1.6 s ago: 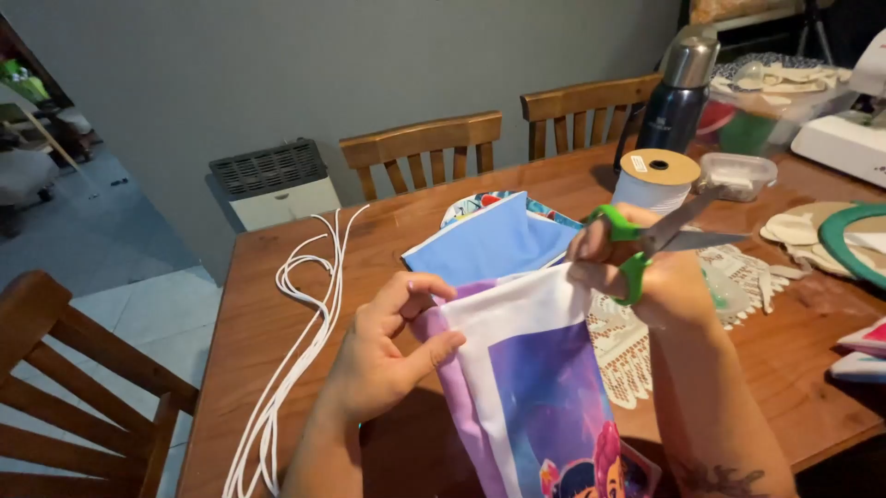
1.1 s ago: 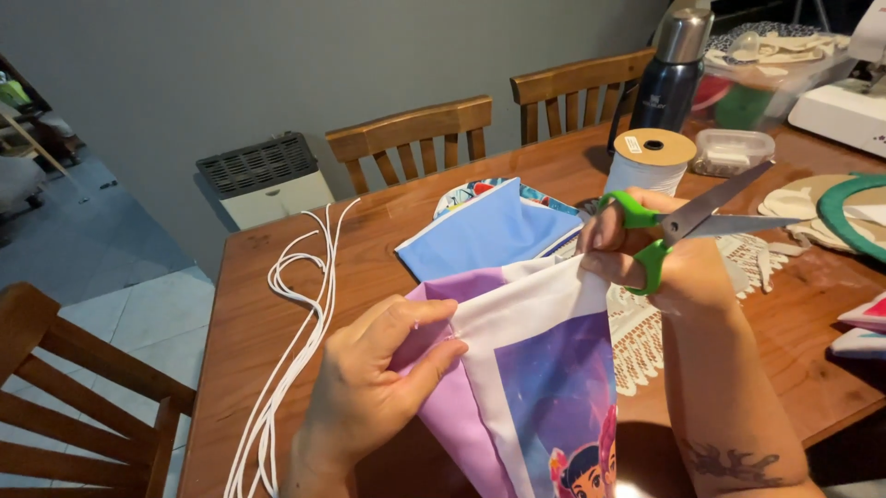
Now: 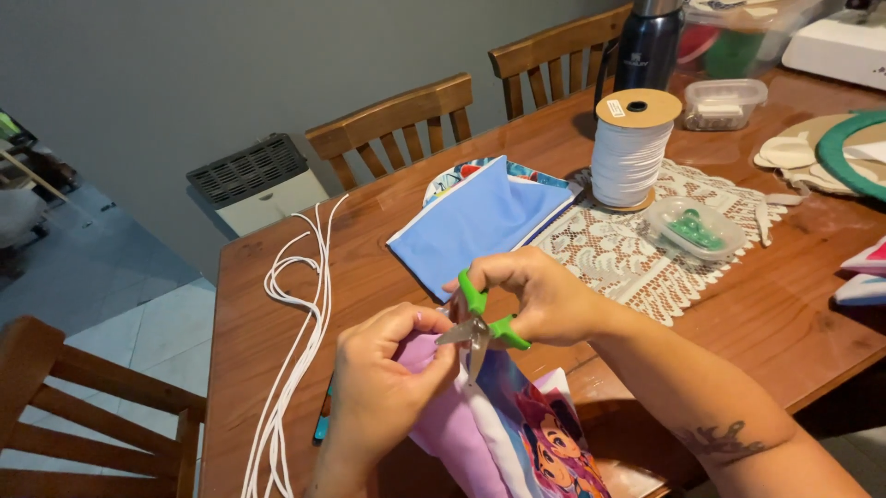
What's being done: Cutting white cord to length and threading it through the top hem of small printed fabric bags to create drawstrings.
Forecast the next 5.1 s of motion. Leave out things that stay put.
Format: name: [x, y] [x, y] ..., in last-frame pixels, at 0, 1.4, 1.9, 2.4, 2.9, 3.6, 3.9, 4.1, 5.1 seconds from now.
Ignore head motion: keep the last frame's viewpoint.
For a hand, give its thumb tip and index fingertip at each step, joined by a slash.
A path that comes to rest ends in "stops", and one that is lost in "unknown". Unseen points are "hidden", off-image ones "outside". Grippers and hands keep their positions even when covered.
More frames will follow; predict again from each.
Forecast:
printed white and lilac fabric bag: [501, 422] [478, 419] [493, 418] [489, 411] [472, 419] [474, 421] [473, 420] [482, 419] [535, 374]
green-handled scissors: [479, 329] [469, 328] [519, 283] [531, 283] [473, 325] [466, 320] [535, 231] [531, 282] [684, 164]
left hand: [449, 340]/[450, 342] [429, 358]/[423, 347] [463, 339]/[460, 338] [461, 338]/[459, 328] [444, 353]/[439, 336] [424, 350]/[422, 346] [441, 353]/[441, 346] [449, 346]/[457, 321] [369, 327]/[364, 336]
right hand: [466, 345]/[475, 319] [480, 323]/[528, 300] [471, 338]/[470, 317] [499, 331]/[501, 307] [499, 330]/[523, 293] [492, 294]/[534, 297] [508, 323]/[502, 268] [486, 346]/[498, 311] [648, 216]/[628, 178]

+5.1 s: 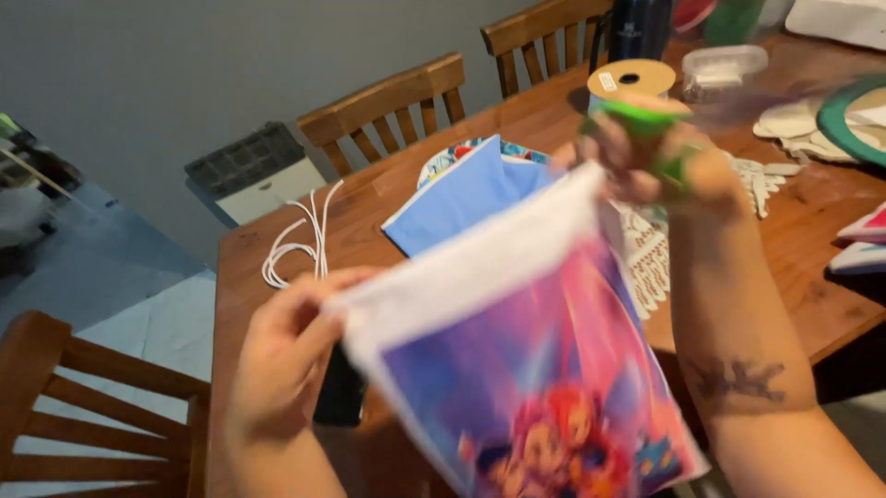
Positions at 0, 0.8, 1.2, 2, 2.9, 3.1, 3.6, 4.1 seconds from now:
green-handled scissors: [662, 136] [600, 241] [599, 246] stops
length of white cord: hidden hidden hidden hidden [295, 359] [301, 351] [312, 323] [329, 321]
small metal safety pin: hidden hidden [385, 353] hidden [430, 365] [431, 362] [434, 344] [427, 360]
left hand: [351, 311]/[346, 320] [346, 299]/[342, 276] [373, 358]/[375, 367] [433, 393]/[421, 388] [284, 464]/[297, 462] [284, 465]/[294, 461] [366, 353]/[368, 340] [419, 369]/[430, 356]
right hand: [626, 190]/[605, 152] [618, 262]/[640, 250] [614, 265]/[628, 242] [432, 376]/[437, 378] [440, 363]/[441, 359] [440, 361]/[442, 358] [440, 350]/[443, 343] [439, 373]/[434, 365]

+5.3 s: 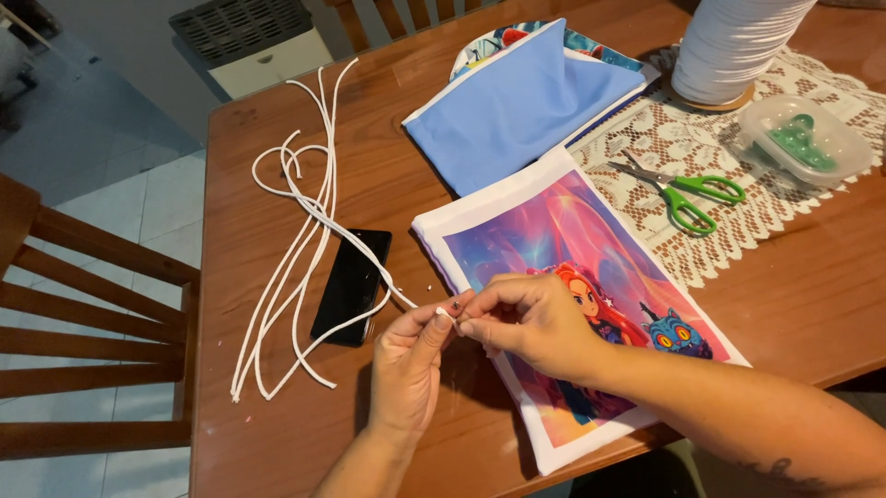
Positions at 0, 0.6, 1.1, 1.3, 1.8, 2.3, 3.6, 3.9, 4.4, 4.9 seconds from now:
small metal safety pin: [455, 311] [457, 313] [453, 312] [453, 315] [454, 316] [454, 318] [446, 338] [452, 343] stops
left hand: [446, 317]/[454, 305] [447, 318]/[456, 307] [445, 320]/[446, 297] [446, 322]/[450, 311] [444, 323]/[448, 316] [445, 324]/[449, 322] [460, 347]/[462, 349] [465, 357]/[466, 348] [467, 362]/[463, 350] [465, 364]/[460, 356]
right hand: [461, 327]/[467, 325] [462, 325]/[465, 322] [459, 326]/[463, 322] [459, 326]/[460, 322] [458, 328]/[462, 328] [459, 329]/[463, 329] [472, 357]/[497, 310] [473, 364]/[496, 314] stops

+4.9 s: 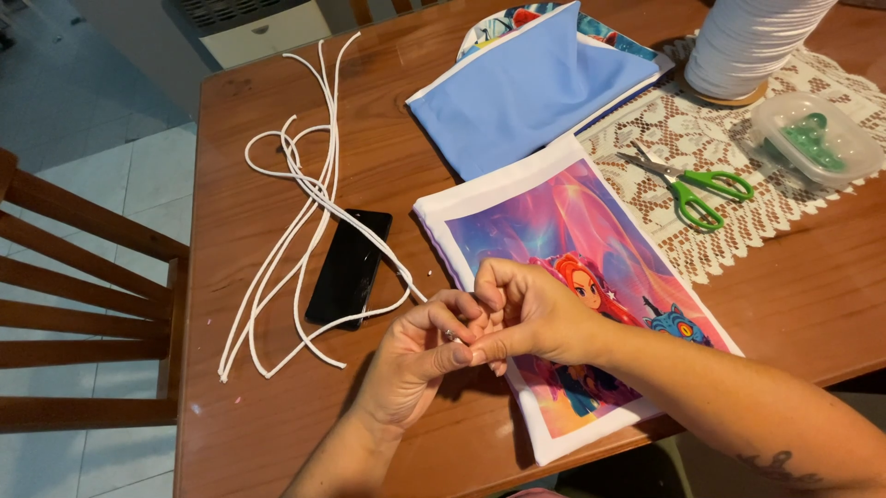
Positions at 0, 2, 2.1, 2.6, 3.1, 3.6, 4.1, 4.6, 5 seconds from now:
printed white and lilac fabric bag: [579, 288] [579, 288] [577, 308] [613, 336] [469, 410] [485, 356] [506, 340] [512, 355] [515, 356]
length of white cord: [363, 227] [635, 374] [658, 387] [598, 421] [585, 390] [624, 377] [634, 346] [636, 396] [637, 436]
small metal safety pin: [453, 335] hidden hidden [594, 256] [444, 312] [574, 245] [574, 215] [598, 230] [592, 213]
left hand: [470, 352]/[465, 343] [421, 259]/[418, 251] [432, 231]/[421, 209] [496, 205]/[505, 181] [413, 263]/[413, 263] [411, 258]/[418, 223] [350, 202]/[403, 177] [460, 272]/[454, 234] [460, 269]/[444, 218]
right hand: [475, 355]/[498, 306] outside outside [607, 259]/[591, 260] [447, 306]/[447, 315] [589, 235]/[568, 252] [582, 201]/[573, 227] [612, 215]/[588, 240] [603, 202]/[589, 226]

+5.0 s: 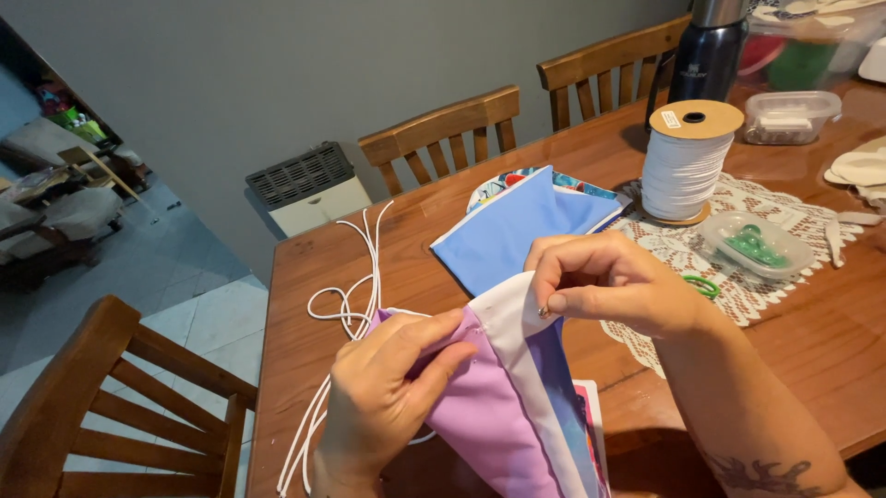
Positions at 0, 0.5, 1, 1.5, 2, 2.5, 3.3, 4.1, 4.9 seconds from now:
printed white and lilac fabric bag: [512, 401] [500, 407] [506, 412] [503, 416] [508, 424] [504, 418] [518, 419] [533, 435] [542, 440]
length of white cord: [598, 450] [565, 407] [562, 401] [561, 402] [563, 403] [560, 404] [571, 406] [578, 413] [593, 419]
small metal safety pin: [544, 308] [481, 320] hidden hidden hidden hidden hidden hidden hidden
left hand: [471, 347]/[460, 318] [468, 337]/[465, 325] [482, 340]/[475, 322] [468, 340]/[471, 341] [481, 355]/[481, 349] [461, 345]/[470, 341] [470, 348]/[469, 337] [492, 380]/[485, 362] [492, 379]/[475, 357]
right hand: [547, 301]/[546, 317] [506, 312]/[491, 313] [495, 330]/[488, 329] [495, 349]/[480, 331] [503, 358]/[499, 338] [479, 336]/[472, 329] [481, 328]/[493, 328] [501, 376]/[490, 341] [515, 390]/[504, 379]

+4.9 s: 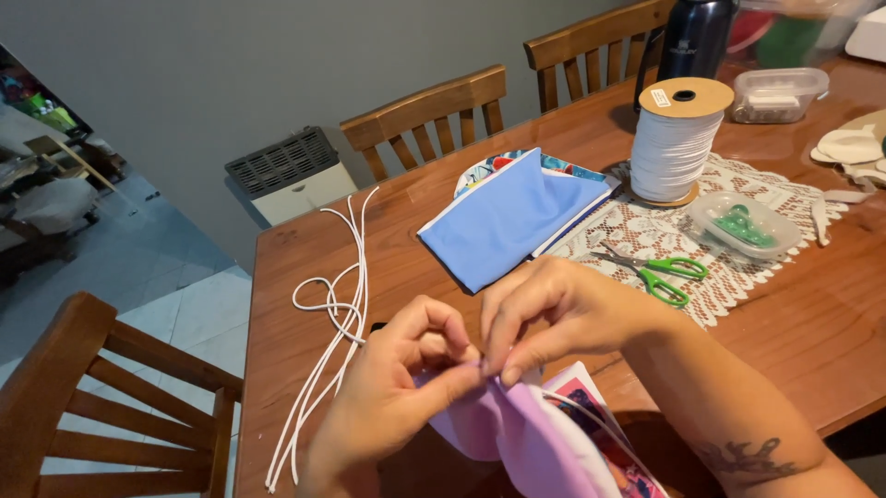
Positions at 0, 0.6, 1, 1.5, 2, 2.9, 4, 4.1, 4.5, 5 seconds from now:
printed white and lilac fabric bag: [533, 432] [532, 428] [515, 404] [518, 427] [510, 416] [518, 427] [536, 429] [542, 436] [536, 411] [544, 430]
length of white cord: [584, 411] [573, 413] [578, 439] [582, 444] [578, 447] [589, 447] [658, 445] [613, 426] [642, 422] [613, 430]
left hand: [481, 372]/[462, 350] [458, 355]/[466, 365] [443, 353]/[450, 356] [482, 413]/[429, 374] [457, 375]/[462, 368] [476, 390]/[473, 346] [450, 380]/[446, 380] [456, 402]/[429, 374] [439, 355]/[446, 348] [454, 393]/[449, 352]
right hand: [504, 384]/[492, 373] [485, 340]/[478, 339] [499, 319]/[462, 303] [498, 405]/[451, 378] [476, 381]/[474, 373] [499, 405]/[478, 398] [497, 379]/[461, 364] [496, 395]/[466, 383] [474, 332]/[471, 329] [490, 381]/[470, 377]

